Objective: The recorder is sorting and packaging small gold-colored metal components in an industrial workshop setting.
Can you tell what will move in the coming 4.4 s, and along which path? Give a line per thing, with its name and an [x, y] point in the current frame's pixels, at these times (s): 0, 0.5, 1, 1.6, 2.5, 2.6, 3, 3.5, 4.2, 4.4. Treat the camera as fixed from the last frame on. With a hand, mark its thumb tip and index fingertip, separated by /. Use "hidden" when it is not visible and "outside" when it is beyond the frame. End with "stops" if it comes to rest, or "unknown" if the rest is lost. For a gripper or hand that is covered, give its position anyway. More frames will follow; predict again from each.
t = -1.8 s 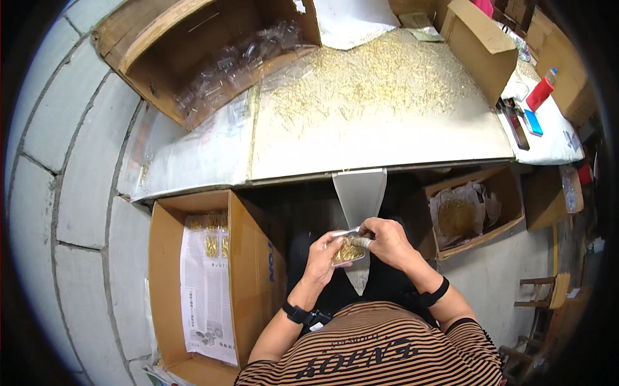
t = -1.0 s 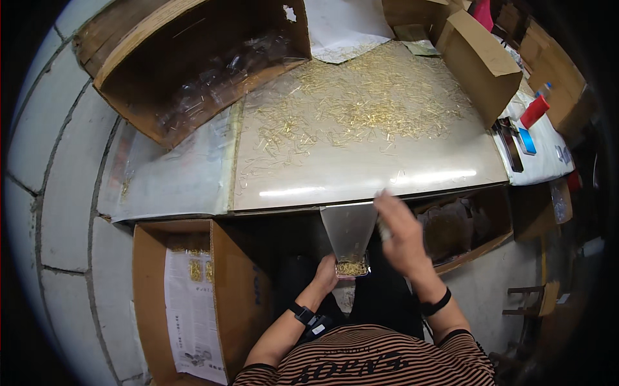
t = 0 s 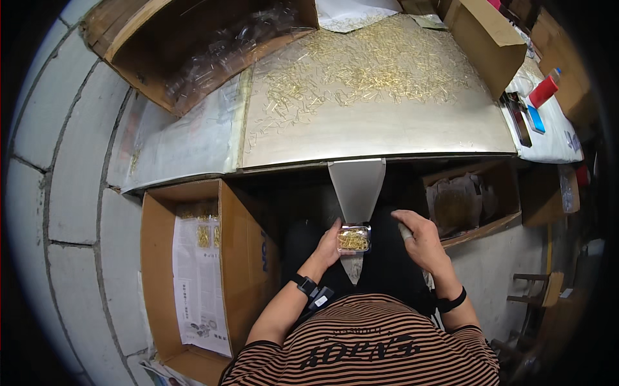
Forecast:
clear plastic box for gold pins: [354, 238] [351, 240] [329, 231] [158, 237] [178, 238] [183, 231] [179, 227] [178, 224] [180, 230] [184, 227]
left hand: [340, 218]/[360, 224] [331, 212]/[355, 216] [316, 199]/[333, 198] [162, 229]/[172, 225] [194, 245]/[193, 245] [197, 240]/[198, 239] [183, 228]/[176, 231] [196, 222]/[195, 224] [187, 233]/[184, 230] [192, 232]/[191, 225]
right hand: [405, 227]/[397, 213] [360, 256]/[353, 233] [347, 244]/[343, 217] [360, 220]/[346, 208] [343, 238]/[336, 230] [346, 239]/[336, 230] [359, 227]/[348, 215] [356, 236]/[345, 225] [353, 239]/[340, 229] [352, 237]/[339, 226]

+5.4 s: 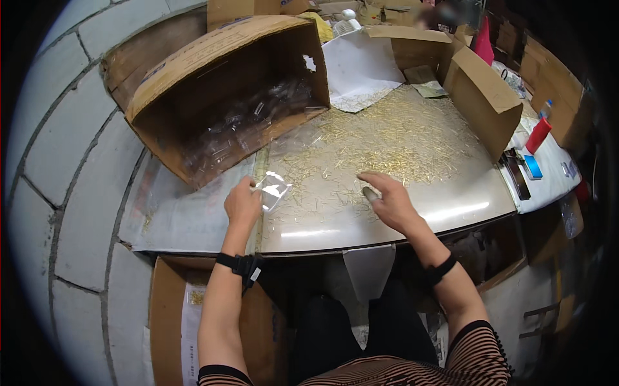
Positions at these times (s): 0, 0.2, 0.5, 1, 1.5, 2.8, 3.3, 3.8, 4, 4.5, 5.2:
clear plastic box for gold pins: [272, 190] [244, 202] [242, 202] [241, 195] [241, 198] [312, 245] [339, 310] [360, 309] [363, 308] stops
left hand: [258, 193]/[252, 189] [230, 205]/[228, 201] [225, 202]/[223, 197] [226, 198]/[228, 197] [238, 202]/[241, 194] [296, 234]/[294, 217] [324, 297]/[336, 300] [344, 289]/[360, 287] stops
right hand: [367, 191]/[361, 178] [376, 201]/[381, 181] [350, 203]/[359, 181] [363, 204]/[367, 185] [249, 189]/[246, 186] [368, 183]/[375, 166] [377, 197]/[377, 177] [372, 249]/[373, 226] [388, 266]/[383, 247] [368, 223]/[368, 205] [340, 236]/[338, 220]

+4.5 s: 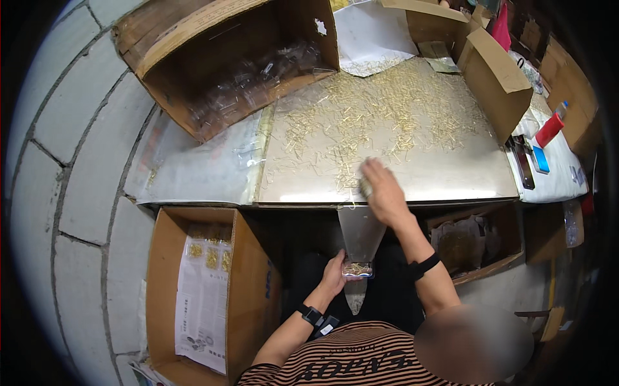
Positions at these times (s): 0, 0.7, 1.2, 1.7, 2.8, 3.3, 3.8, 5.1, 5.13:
left hand: [343, 249]/[359, 249] [343, 251]/[357, 249] [346, 252]/[362, 251] [344, 256]/[357, 257] [345, 254]/[358, 254] [342, 252]/[357, 253] [338, 264]/[349, 264] [356, 274]/[364, 258] [357, 274]/[364, 258]
right hand: [369, 180]/[370, 162] [339, 190]/[339, 173] [386, 246]/[378, 231] [340, 238]/[332, 217] [382, 257]/[373, 245] [391, 265]/[379, 251] [381, 273]/[376, 258] [367, 263]/[365, 255] [369, 262]/[366, 254]

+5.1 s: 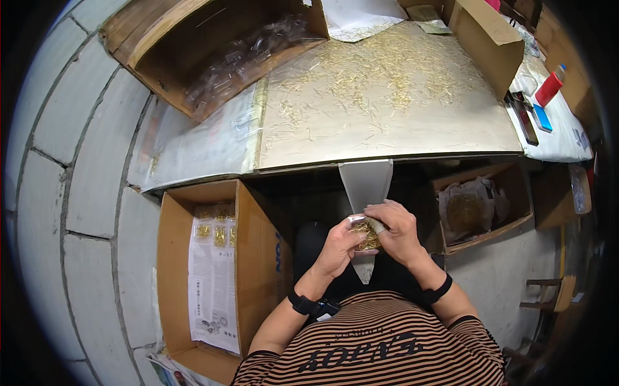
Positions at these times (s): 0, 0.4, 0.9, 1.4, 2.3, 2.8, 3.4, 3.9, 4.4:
clear plastic box for gold pins: [365, 235] [356, 230] [359, 229] [358, 228] [361, 221] [350, 227] [359, 220] [363, 225] [349, 227]
left hand: [363, 234]/[370, 217] [345, 219]/[359, 212] [347, 215]/[358, 210] [341, 216]/[362, 210] [356, 232]/[360, 206] [325, 211]/[355, 204] [347, 209]/[354, 207] [353, 216]/[359, 210] [340, 214]/[353, 211]
right hand: [374, 221]/[371, 212] [374, 237]/[364, 217] [372, 230]/[368, 200] [362, 222]/[362, 191] [373, 194]/[371, 165] [330, 207]/[337, 171] [385, 228]/[386, 215] [367, 241]/[370, 234] [361, 242]/[354, 221]

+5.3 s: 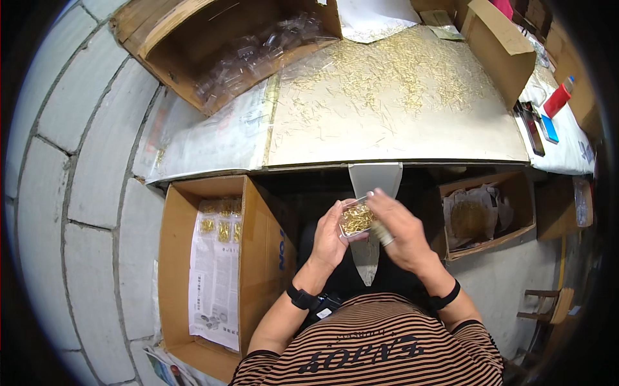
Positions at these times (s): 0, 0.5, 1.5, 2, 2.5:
clear plastic box for gold pins: [356, 218] [264, 210] [255, 262] hidden hidden
empty clear plastic box: hidden hidden hidden [258, 122] [329, 187]
left hand: [338, 203]/[355, 201] [248, 200]/[262, 196] [227, 259]/[224, 253] [253, 128]/[243, 130] [319, 177]/[316, 162]
right hand: [378, 224]/[372, 202] [381, 223]/[371, 210] [358, 227]/[351, 215] [297, 140]/[284, 128] [406, 135]/[406, 117]

